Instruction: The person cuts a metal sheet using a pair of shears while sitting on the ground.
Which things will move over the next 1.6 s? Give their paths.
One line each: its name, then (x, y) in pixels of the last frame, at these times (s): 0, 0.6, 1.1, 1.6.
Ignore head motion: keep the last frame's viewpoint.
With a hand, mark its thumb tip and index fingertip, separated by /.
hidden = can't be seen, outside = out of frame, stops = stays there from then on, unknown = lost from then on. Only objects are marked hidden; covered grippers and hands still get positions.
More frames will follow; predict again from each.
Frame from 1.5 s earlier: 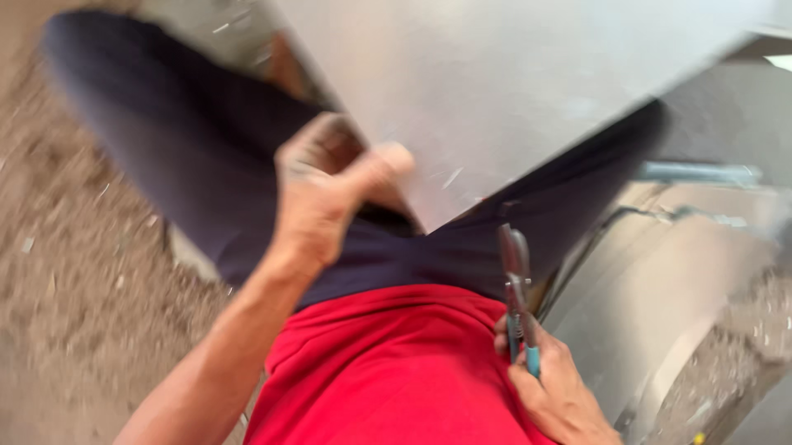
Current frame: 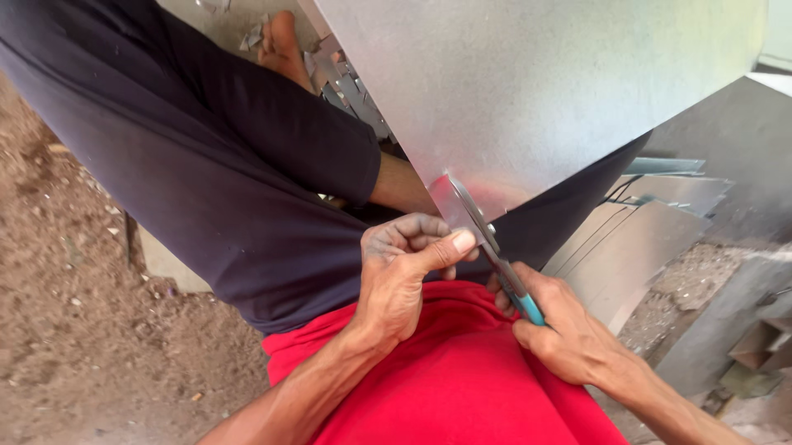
large silver metal sheet: (532, 80) (518, 79) (533, 39) (544, 79)
teal-handled shears: (497, 256) (481, 253) (546, 268) (596, 248)
left hand: (464, 235)/(456, 235) (405, 227)/(395, 212) (492, 152)/(474, 117) (634, 196)/(618, 183)
right hand: (519, 322)/(502, 296) (514, 306)/(510, 300) (523, 322)/(511, 311) (571, 311)/(554, 257)

